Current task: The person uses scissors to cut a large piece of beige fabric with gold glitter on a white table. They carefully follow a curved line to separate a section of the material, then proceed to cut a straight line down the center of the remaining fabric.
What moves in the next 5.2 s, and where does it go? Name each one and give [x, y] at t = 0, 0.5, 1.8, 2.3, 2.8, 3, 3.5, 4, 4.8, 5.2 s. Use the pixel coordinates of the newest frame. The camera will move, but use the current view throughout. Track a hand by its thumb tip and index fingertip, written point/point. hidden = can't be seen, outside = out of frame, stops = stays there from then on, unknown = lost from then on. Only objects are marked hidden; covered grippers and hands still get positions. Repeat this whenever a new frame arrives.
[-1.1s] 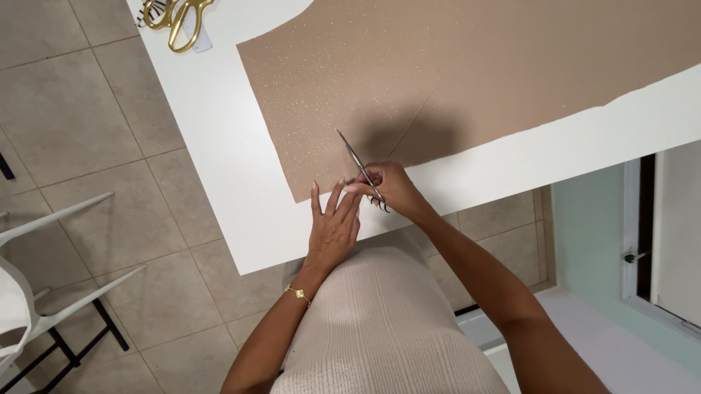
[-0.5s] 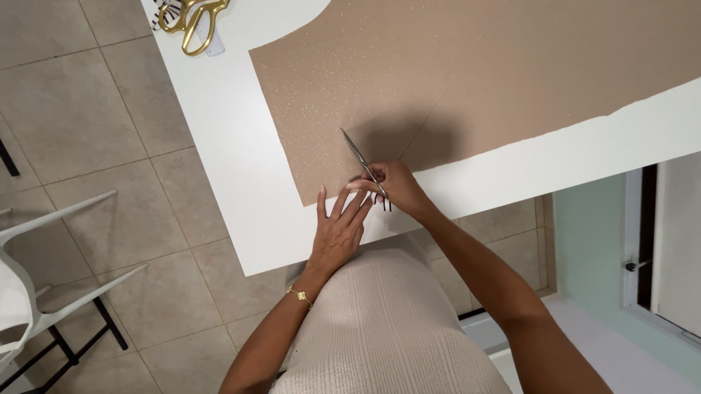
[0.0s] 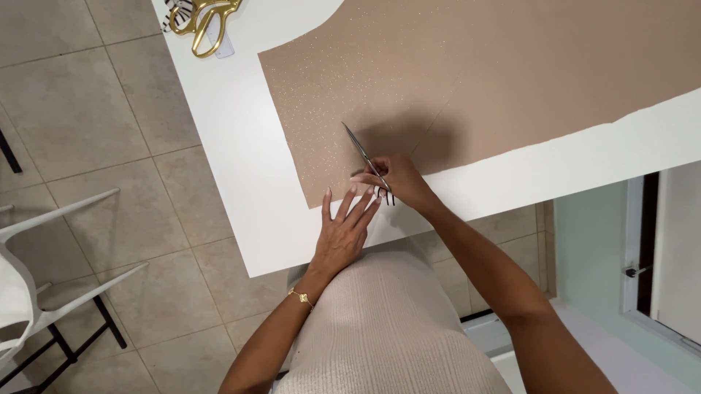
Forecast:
small silver scissors with striped handles: [369, 162] [364, 153] [353, 128] [347, 119] [339, 105] [341, 103] [341, 90] [330, 81] [316, 69] [303, 66]
left hand: [364, 220]/[382, 200] [364, 219]/[382, 200] [361, 219]/[378, 200] [357, 217]/[377, 195] [369, 186]/[374, 159] stops
right hand: [350, 180]/[361, 179] [346, 171]/[357, 170] [338, 146]/[351, 145] [333, 143]/[347, 139] [327, 128]/[339, 125] [333, 128]/[342, 124] [336, 119]/[347, 110] [329, 112]/[342, 103] [316, 101]/[328, 90] [309, 96]/[320, 85]

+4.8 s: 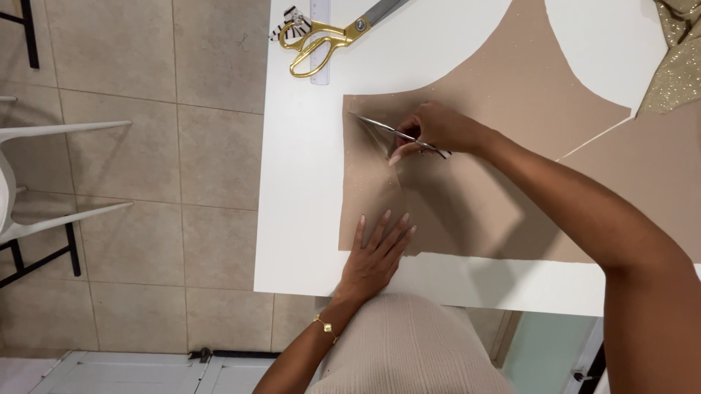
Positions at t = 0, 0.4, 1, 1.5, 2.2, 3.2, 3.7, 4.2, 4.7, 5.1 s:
small silver scissors with striped handles: [402, 135] [391, 127] [387, 125] [572, 161] [621, 241] outside outside outside outside outside
large beige fabric with gold glitter: [657, 164] [657, 164] [657, 164] [657, 164] [657, 164] outside outside outside outside outside
small curved beige fabric scrap: [367, 199] [367, 199] [370, 200] [349, 210] [521, 251] stops
left hand: [401, 251]/[417, 229] [400, 250]/[416, 228] [402, 252]/[417, 230] [375, 268]/[384, 243] [409, 230]/[414, 204] [593, 237]/[605, 211] [597, 220]/[610, 192] [587, 232]/[596, 205] outside outside
right hand: [391, 164]/[405, 156] [385, 156]/[398, 148] [384, 152]/[394, 144] [546, 147]/[558, 149] [601, 236]/[630, 236] outside outside outside outside outside

